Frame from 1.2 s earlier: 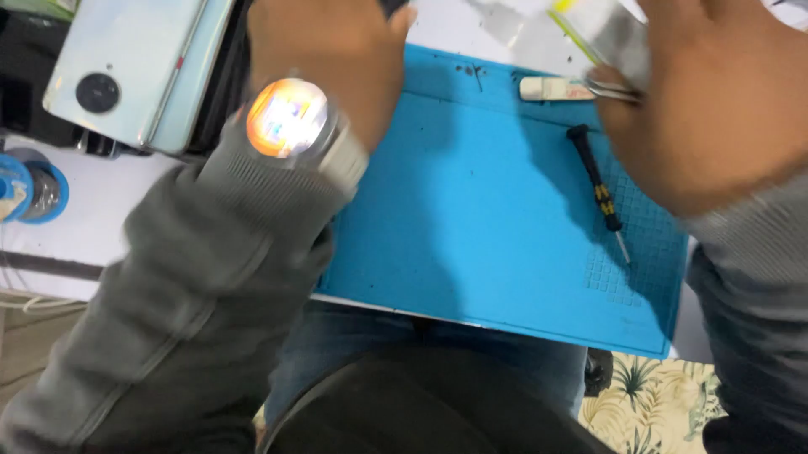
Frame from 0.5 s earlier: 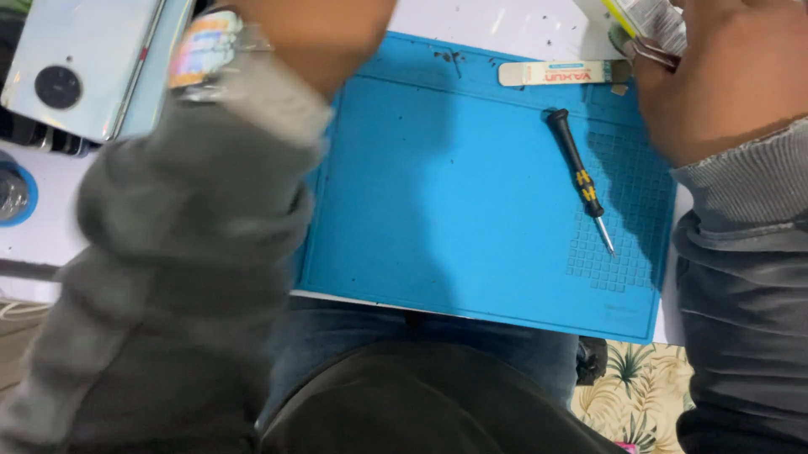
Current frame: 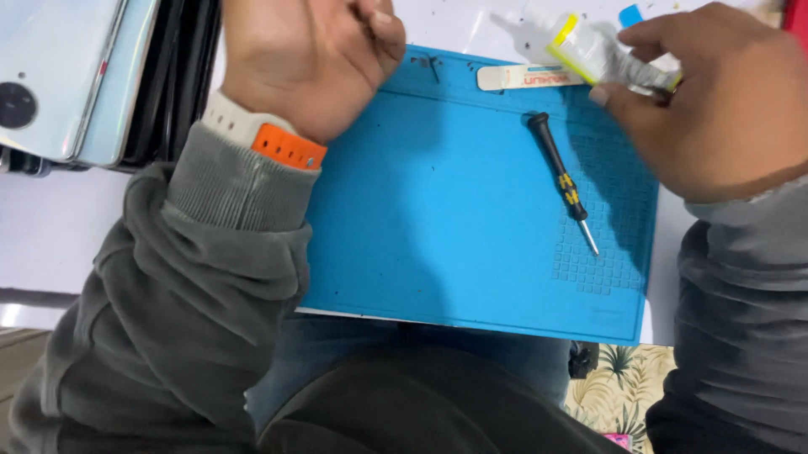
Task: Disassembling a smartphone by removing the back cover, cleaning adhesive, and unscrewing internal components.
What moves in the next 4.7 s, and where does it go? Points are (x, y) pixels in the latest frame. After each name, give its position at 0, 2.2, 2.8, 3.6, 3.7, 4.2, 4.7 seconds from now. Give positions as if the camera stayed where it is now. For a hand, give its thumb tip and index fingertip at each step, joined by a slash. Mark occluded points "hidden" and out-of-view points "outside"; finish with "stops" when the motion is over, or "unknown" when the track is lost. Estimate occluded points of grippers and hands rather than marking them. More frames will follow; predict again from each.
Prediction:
blue Samsung smartphone: hidden outside (464, 40) (431, 48) (435, 51) (409, 68) (403, 99)
black phone case: hidden outside (464, 40) (436, 48) (441, 51) (412, 65) (403, 99)
yellow and white glue tube: (593, 53) (579, 29) stops
metal tweezers: (651, 91) hidden hidden (605, 127) (607, 125) (519, 215) (516, 268)
left hand: outside outside outside/(412, 10) outside outside outside/(382, 42) outside/(432, 44)
right hand: (609, 78)/(638, 30) (788, 144)/outside (527, 108)/(548, 58) (514, 157)/(494, 135) (515, 156)/(497, 137) (442, 211)/(461, 141) (464, 222)/(451, 166)

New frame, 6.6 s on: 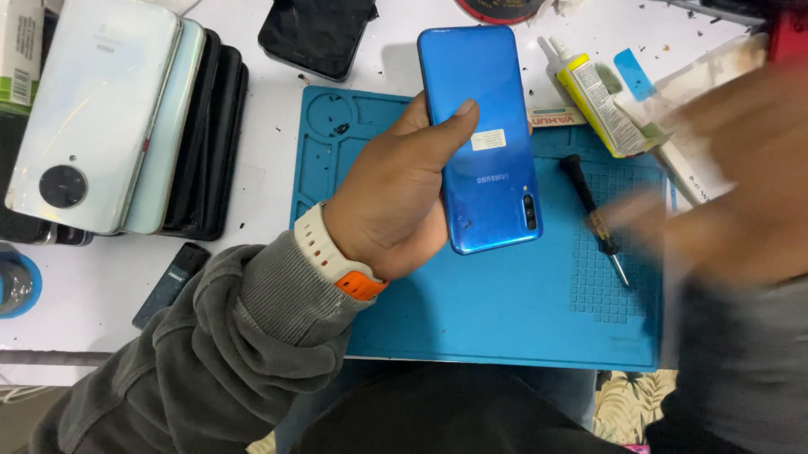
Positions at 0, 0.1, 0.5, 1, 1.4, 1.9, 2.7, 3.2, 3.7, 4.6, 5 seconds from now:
blue Samsung smartphone: (480, 139) (473, 137) (466, 128) (469, 131) (453, 118) (455, 119) (462, 126) (460, 127) (457, 122) (433, 102) (432, 98)
blue phone back cover: (480, 139) (473, 137) (466, 128) (469, 131) (453, 118) (455, 119) (462, 126) (460, 127) (457, 122) (433, 102) (432, 98)
metal tweezers: hidden (544, 297) (558, 293) (523, 298) hidden hidden (638, 95) stops
stained white plastic sheet: (707, 78) (707, 78) (707, 78) (707, 78) (707, 78) (734, 98) (756, 115) (757, 61) hidden (524, 61) (527, 64)
green and white toothbrush: (675, 164) (675, 164) (675, 164) (675, 164) (675, 164) (675, 164) (744, 180) (623, 180) stops
left hand: (470, 103)/(491, 72) (466, 101)/(490, 69) (459, 97)/(475, 63) (462, 104)/(475, 70) (442, 84)/(454, 48) (445, 85)/(460, 55) (449, 89)/(464, 60) (448, 92)/(464, 62) (484, 119)/(485, 65) (471, 109)/(431, 23) (469, 107)/(430, 25)
right hand: (695, 139)/(707, 123) (494, 287)/(488, 207) (485, 265)/(491, 218) (500, 252)/(501, 259) (754, 64)/(773, 52) (681, 71)/(681, 60) (756, 112)/(754, 91) (779, 108)/(765, 131) (696, 77)/(693, 66) (705, 106)/(684, 75) (603, 180)/(618, 153)

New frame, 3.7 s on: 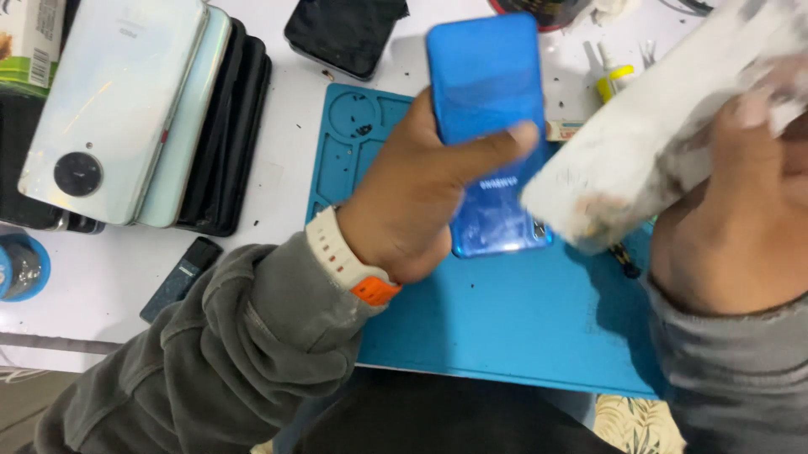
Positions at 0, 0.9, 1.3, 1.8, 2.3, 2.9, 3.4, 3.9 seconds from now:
blue Samsung smartphone: (490, 135) (465, 112) (464, 106) (467, 110) (461, 106) stops
blue phone back cover: (490, 135) (465, 112) (464, 106) (467, 110) (461, 106) stops
yellow and white glue tube: (614, 82) (614, 82) (652, 118) (656, 100) (673, 71) (648, 75) stops
metal tweezers: (648, 55) (648, 55) (648, 55) (648, 55) (648, 55) (646, 104) (644, 135) (628, 146)
stained white plastic sheet: hidden (587, 89) (588, 90) (593, 93) (585, 98) (585, 101) (581, 107) (579, 109)
green and white toothbrush: (657, 206) (657, 206) (657, 206) (657, 206) (657, 206) (657, 206) (657, 206) (679, 122)
left hand: (523, 136)/(522, 75) (507, 124)/(468, 28) (504, 120)/(466, 30) (508, 123)/(474, 31) (500, 121)/(464, 28) (497, 115)/(458, 28) (498, 118)/(469, 28) (503, 120)/(471, 33)
right hand: (749, 105)/(745, 92) (745, 132)/(725, 98) (627, 199)/(644, 172) (697, 125)/(702, 105) (711, 75)/(736, 64) (680, 104)/(718, 60) (620, 144)/(624, 121) (675, 145)/(683, 131)

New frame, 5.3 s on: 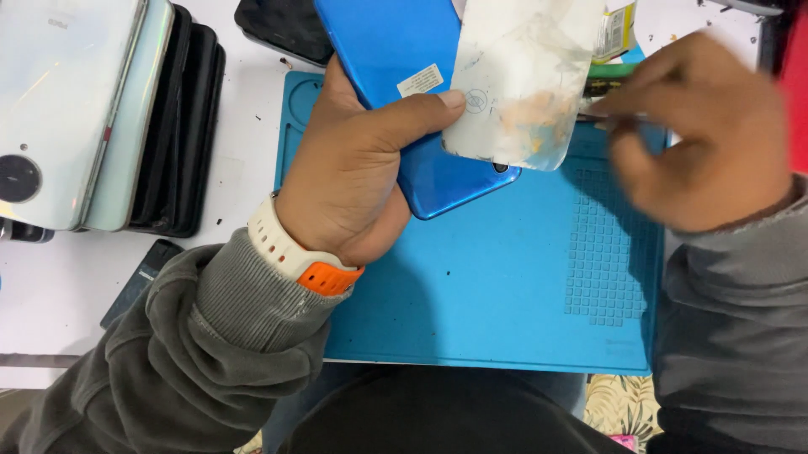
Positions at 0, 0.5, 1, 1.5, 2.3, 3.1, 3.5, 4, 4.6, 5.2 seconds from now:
blue Samsung smartphone: (414, 86) (427, 98) (438, 110) (421, 99) (433, 107) (445, 112) (444, 112) (475, 121) (477, 127) (500, 159)
blue phone back cover: (414, 86) (427, 98) (438, 110) (421, 99) (433, 107) (445, 112) (444, 112) (475, 121) (477, 127) (500, 159)
stained white plastic sheet: (523, 73) (540, 85) (549, 95) (575, 187) (544, 222) (713, 99) (683, 251) (608, 250) (604, 251) (605, 243)
flat Yaxun pry tool: hidden hidden (708, 36) (621, 162) (578, 123) stops
left hand: (455, 95)/(419, 7) (471, 111)/(440, 16) (479, 130)/(451, 30) (453, 92)/(428, 23) (469, 100)/(447, 30) (481, 106)/(470, 42) (481, 118)/(465, 53) (501, 144)/(488, 60) (505, 153)/(494, 66) (522, 180)/(520, 90)
right hand: (620, 117)/(603, 99) (545, 126)/(536, 113) (719, 72)/(693, 48) (602, 204)/(589, 126) (531, 281)/(532, 153) (749, 112)/(744, 51) (749, 133)/(753, 134) (566, 191)/(576, 169) (556, 197)/(566, 172) (567, 179)/(575, 159)

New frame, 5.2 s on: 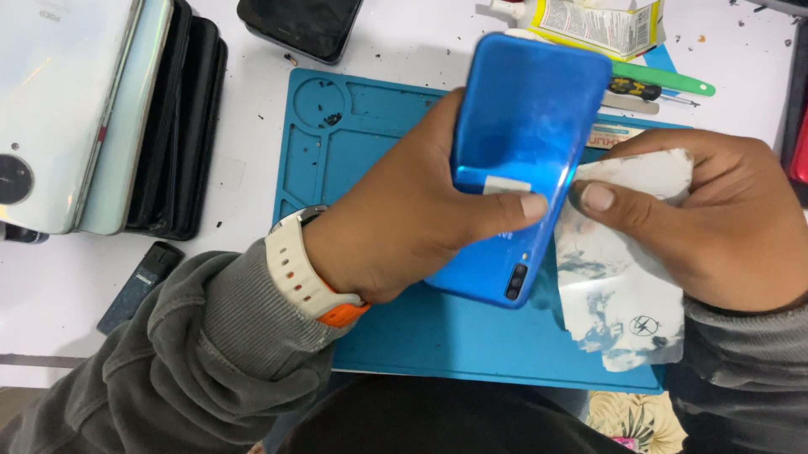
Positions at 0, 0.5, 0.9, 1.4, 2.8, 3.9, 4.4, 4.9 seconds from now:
blue Samsung smartphone: (518, 172) (531, 209) (546, 184) (506, 79) (500, 239) (500, 272) (478, 207) (461, 178)
blue phone back cover: (518, 172) (531, 209) (548, 182) (506, 79) (501, 238) (503, 274) (656, 264) (565, 280)
stained white plastic sheet: (624, 259) (651, 222) (689, 219) (646, 235) (649, 252) (637, 257) (766, 254) (717, 310)
left hand: (543, 199)/(539, 95) (548, 249)/(550, 141) (507, 153)/(516, 142) (414, 56)/(436, 16) (517, 151)/(472, 194) (550, 256)/(529, 195) (487, 90)/(479, 138) (425, 48)/(445, 102)
right hand: (585, 190)/(594, 168) (648, 135)/(670, 121) (677, 117)/(697, 101) (631, 140)/(639, 138) (611, 172)/(619, 156) (606, 200)/(586, 124) (747, 205)/(709, 142) (651, 211)/(579, 169)

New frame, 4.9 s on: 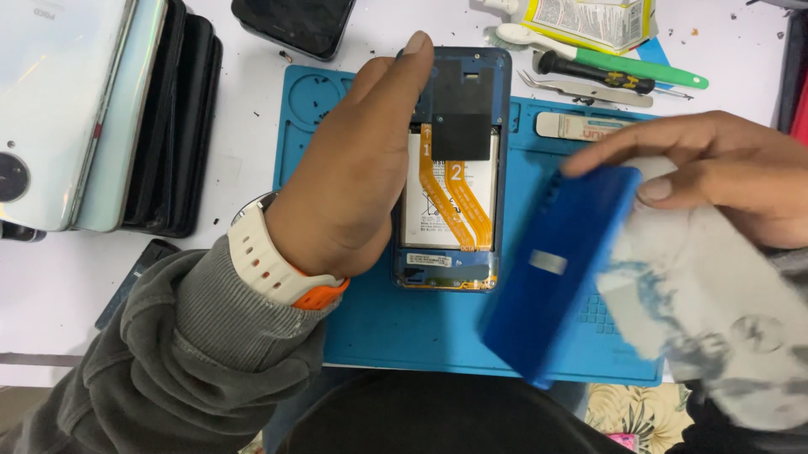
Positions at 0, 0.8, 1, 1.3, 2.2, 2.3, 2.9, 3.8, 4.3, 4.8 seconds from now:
blue Samsung smartphone: (454, 170) (478, 192) (522, 228) (541, 226) (557, 261) (546, 257) stops
blue phone back cover: (559, 271) (447, 288) (447, 288) (447, 288) (448, 254) stops
stained white plastic sheet: (707, 296) (650, 315) (650, 315) (650, 315) (650, 315) (650, 315) (685, 356) hidden hidden hidden
black and yellow screwdriver: (611, 78) (611, 78) (611, 78) (611, 78) (611, 78) (611, 78) (611, 78) (600, 76) (584, 72) (618, 73)
left hand: (417, 42)/(439, 97) (474, 90)/(480, 112) (532, 125)/(540, 140) (540, 137)/(547, 171) (474, 258)/(473, 177) (473, 259)/(466, 179) (475, 260)/(470, 183) (470, 252)/(465, 173) (473, 256)/(478, 171) (475, 255)/(477, 172)
right hand: (645, 204)/(574, 163) (651, 166)/(649, 102) (597, 196)/(578, 94) (589, 206)/(572, 146) (598, 225)/(575, 166) (590, 225)/(567, 161) (725, 310)/(698, 238) (626, 100)/(622, 53) (604, 100)/(599, 65) (637, 92)/(629, 48)

